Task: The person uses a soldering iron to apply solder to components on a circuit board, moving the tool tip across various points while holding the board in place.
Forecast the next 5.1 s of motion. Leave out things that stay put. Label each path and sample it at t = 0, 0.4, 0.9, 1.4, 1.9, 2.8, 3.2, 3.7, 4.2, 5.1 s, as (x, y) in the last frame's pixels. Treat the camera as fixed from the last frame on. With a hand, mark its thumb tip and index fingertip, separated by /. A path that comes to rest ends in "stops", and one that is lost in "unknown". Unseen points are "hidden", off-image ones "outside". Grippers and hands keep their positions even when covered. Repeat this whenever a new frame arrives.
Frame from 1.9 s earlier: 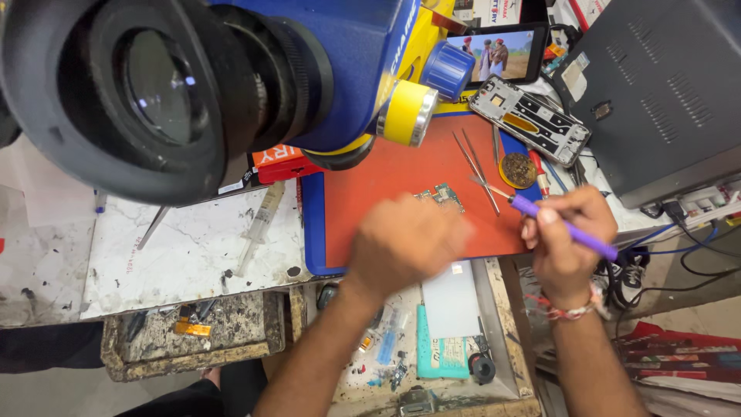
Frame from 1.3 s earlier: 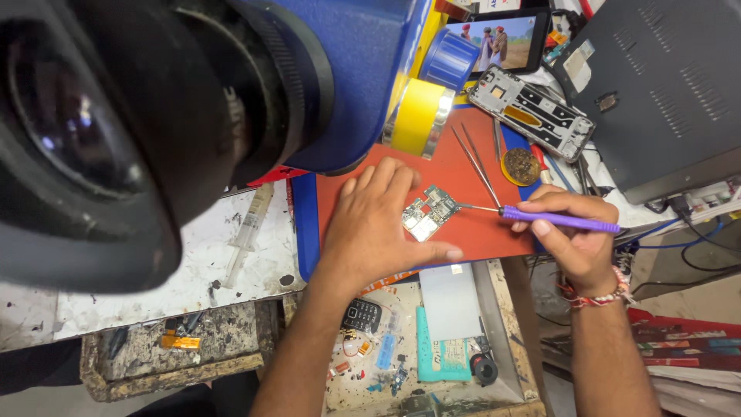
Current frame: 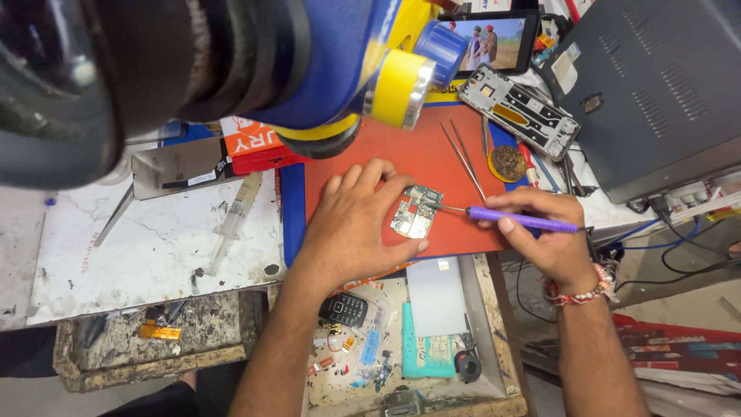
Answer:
left hand: (424, 250)/(412, 183) (426, 252)/(408, 182) (425, 248)/(410, 182) (421, 250)/(401, 188) (420, 251)/(404, 185) (417, 245)/(409, 183) (394, 240)/(414, 160) (398, 238)/(417, 166) (399, 236)/(413, 160) (399, 235)/(417, 173)

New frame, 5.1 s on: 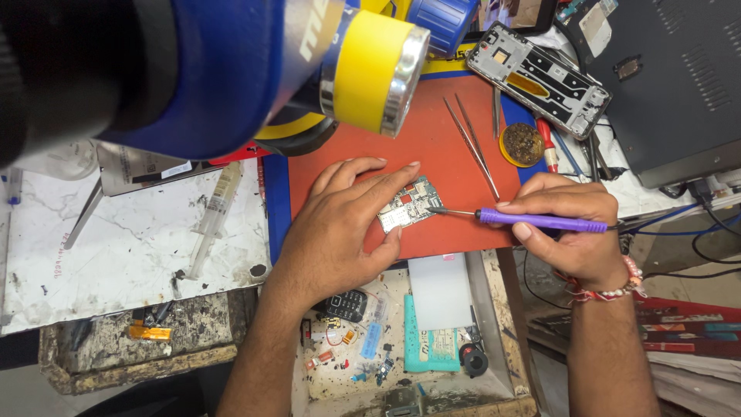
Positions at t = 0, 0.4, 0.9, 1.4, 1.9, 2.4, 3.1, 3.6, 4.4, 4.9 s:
purple soldering iron: (520, 219) (520, 218) (521, 218) (520, 216) (520, 217) (517, 216) (519, 217) (531, 222) (512, 239) (512, 238)
small phone circuit board: (409, 204) (409, 204) (410, 204) (410, 206) (409, 207) (408, 208) (403, 215) (412, 215) (408, 223) (408, 222)
left hand: (395, 234)/(414, 163) (394, 235)/(413, 167) (395, 235)/(414, 167) (396, 236)/(414, 166) (395, 235)/(414, 168) (394, 237)/(412, 169) (394, 245)/(411, 178) (388, 252)/(418, 174) (410, 267)/(410, 173) (409, 266)/(411, 176)
right hand: (513, 225)/(506, 206) (512, 223)/(504, 202) (513, 226)/(505, 207) (515, 221)/(507, 198) (513, 222)/(505, 199) (511, 221)/(504, 198) (512, 221)/(505, 199) (523, 224)/(515, 202) (501, 238)/(497, 218) (501, 236)/(497, 218)

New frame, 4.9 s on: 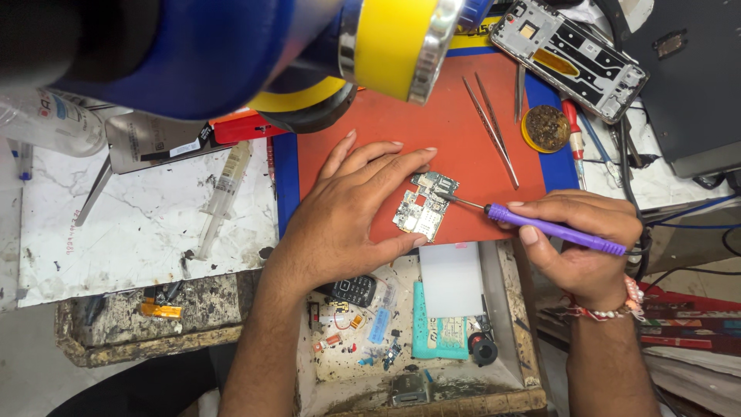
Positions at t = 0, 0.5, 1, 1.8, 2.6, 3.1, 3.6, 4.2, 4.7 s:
purple soldering iron: (534, 225) (534, 224) (536, 222) (534, 223) (545, 227) (548, 227) (549, 231) (546, 227) (543, 226)
right hand: (522, 223)/(518, 203) (523, 221)/(520, 201) (522, 218)/(520, 200) (523, 218)/(520, 200) (535, 225)/(530, 204) (540, 225)/(535, 205) (541, 227)/(537, 206) (536, 222)/(532, 204) (532, 223)/(528, 204)

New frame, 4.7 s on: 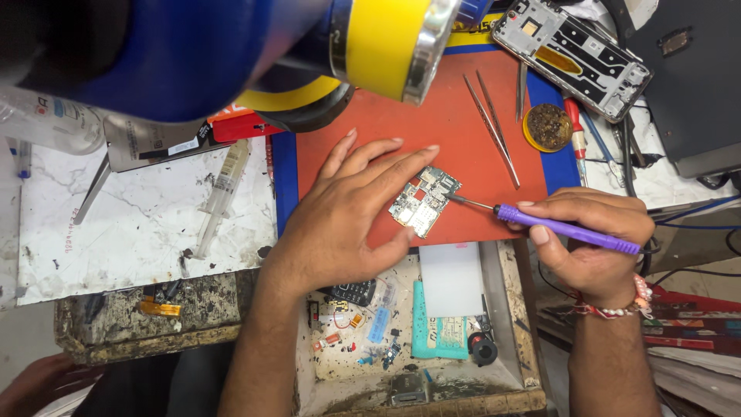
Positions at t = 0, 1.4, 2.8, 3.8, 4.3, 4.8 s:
left hand: (415, 241)/(431, 154) (401, 217)/(424, 154) stops

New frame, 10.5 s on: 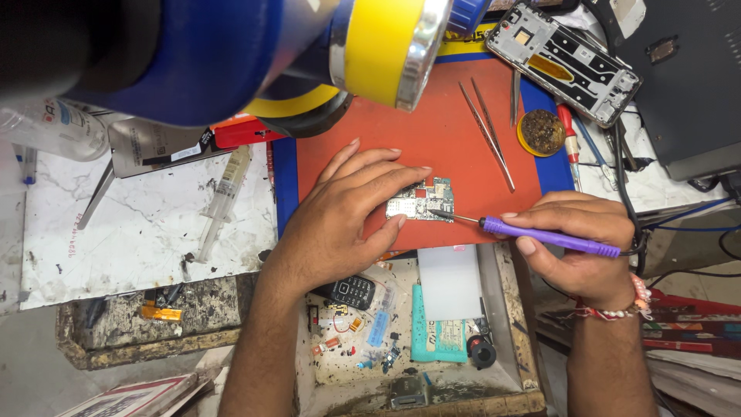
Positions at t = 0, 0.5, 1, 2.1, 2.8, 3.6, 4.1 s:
purple soldering iron: (527, 233) (532, 229) (539, 233) (561, 233) (544, 239) (514, 270) (525, 265)
small phone circuit board: (420, 199) (416, 198) (417, 200) (421, 210) (426, 212) (432, 217) (426, 208)
left hand: (402, 223)/(426, 173) (407, 226)/(420, 172) (375, 228)/(422, 162) (422, 255)/(421, 147) (433, 267)/(422, 149) (436, 266)/(427, 146) (431, 253)/(425, 141)
right hand: (517, 233)/(513, 215) (523, 231)/(518, 211) (532, 234)/(528, 215) (574, 221)/(547, 219) (533, 232)/(537, 212) (503, 265)/(513, 242) (510, 254)/(515, 238)

